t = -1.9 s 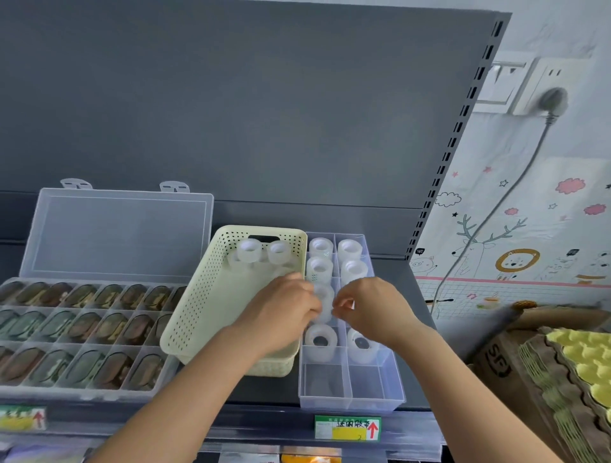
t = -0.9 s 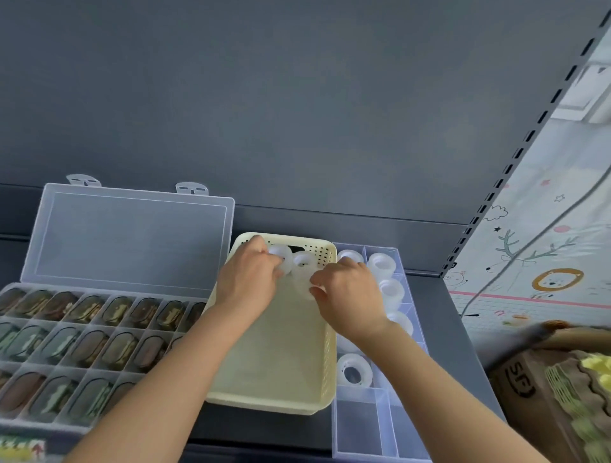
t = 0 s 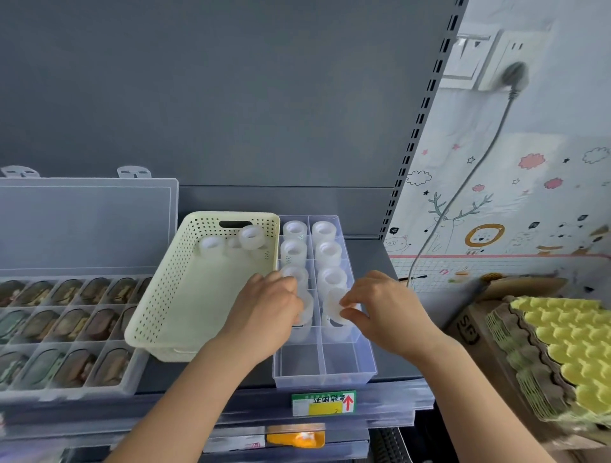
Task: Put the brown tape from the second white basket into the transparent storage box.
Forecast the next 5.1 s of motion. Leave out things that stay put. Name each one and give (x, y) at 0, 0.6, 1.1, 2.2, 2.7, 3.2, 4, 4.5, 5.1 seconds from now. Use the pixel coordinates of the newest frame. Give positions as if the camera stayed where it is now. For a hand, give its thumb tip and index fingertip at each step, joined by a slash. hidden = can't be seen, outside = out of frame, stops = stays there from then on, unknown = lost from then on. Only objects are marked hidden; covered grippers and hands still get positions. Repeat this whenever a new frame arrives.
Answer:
transparent tape roll: (211, 245) (211, 245) (211, 245) (243, 252) (308, 335) (308, 357) (303, 360) stops
transparent tape roll: (251, 237) (251, 237) (251, 237) (275, 248) (338, 335) (335, 357) (341, 362) stops
transparent tape roll: (233, 243) (233, 243) (233, 243) (233, 243) (233, 243) (233, 243) (233, 243) (237, 238) (243, 232)
transparent tape roll: hidden hidden hidden hidden (262, 249) (262, 249) (262, 249) (260, 239) (257, 227)
left hand: (294, 304)/(297, 312) (291, 308)/(297, 317) (209, 263)/(213, 266) (240, 253)/(237, 255) (284, 366)/(286, 365) (312, 349)/(305, 357) (246, 262)/(244, 265) (228, 248)/(230, 244) (240, 230)/(233, 234)
right hand: (337, 301)/(334, 297) (329, 301)/(333, 305) (261, 257)/(260, 248) (281, 259)/(281, 251) (340, 340)/(339, 331) (330, 356)/(331, 354) (268, 269)/(267, 264) (262, 249)/(261, 248) (258, 231)/(262, 230)

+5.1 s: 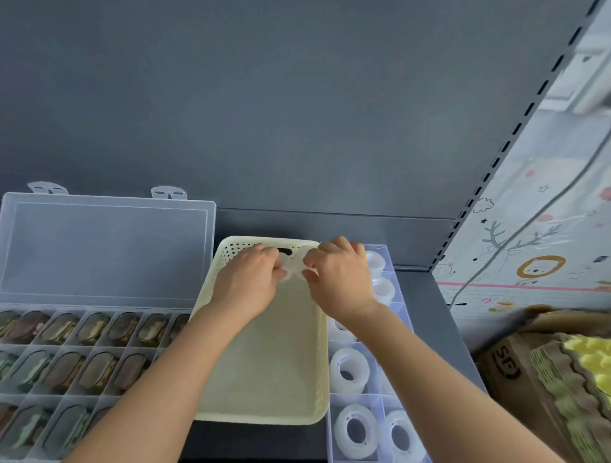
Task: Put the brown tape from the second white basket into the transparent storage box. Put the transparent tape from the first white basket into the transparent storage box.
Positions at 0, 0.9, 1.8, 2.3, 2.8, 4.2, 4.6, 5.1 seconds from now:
transparent tape roll: (285, 264) (378, 419) (364, 420) (348, 430) (348, 430) hidden hidden hidden
transparent tape roll: (302, 260) (411, 424) (400, 434) (422, 424) (422, 424) hidden hidden hidden
cream perforated basket: (263, 332) (263, 332) (263, 332) (263, 332) (260, 339) hidden hidden outside
left hand: (284, 263)/(275, 267) (384, 432)/(375, 440) (366, 437)/(368, 430) (213, 347)/(193, 322) (182, 338)/(190, 321) unknown
right hand: (305, 266)/(307, 264) (423, 440)/(416, 426) (404, 425)/(394, 423) (303, 364)/(331, 350) (326, 342)/(330, 348) outside outside outside

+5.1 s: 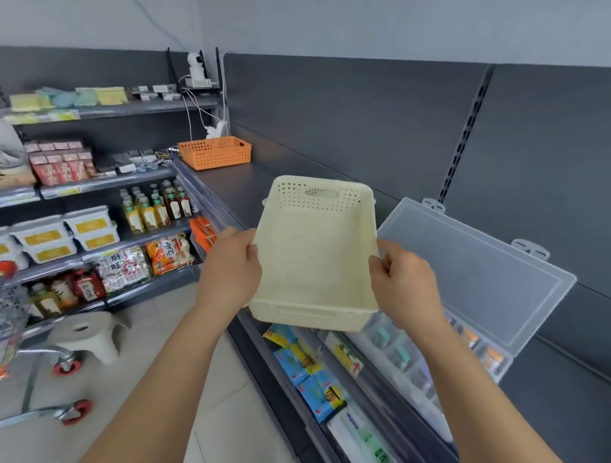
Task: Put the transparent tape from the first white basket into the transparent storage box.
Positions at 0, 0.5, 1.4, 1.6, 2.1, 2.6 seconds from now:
cream perforated basket: (315, 251) (273, 181) (294, 171) (291, 174) (294, 184) (254, 160)
stack of white baskets: (334, 232) (334, 232) (334, 232) (334, 232) (283, 237) (245, 203)
left hand: (244, 241)/(260, 247) (247, 173)/(246, 184) (285, 165)/(288, 172) (286, 171)/(287, 179) (288, 180)/(301, 177) (247, 163)/(258, 153)
right hand: (381, 258)/(376, 256) (334, 202)/(323, 206) (333, 197)/(331, 200) (328, 203)/(324, 200) (328, 199)/(342, 201) (286, 173)/(297, 166)

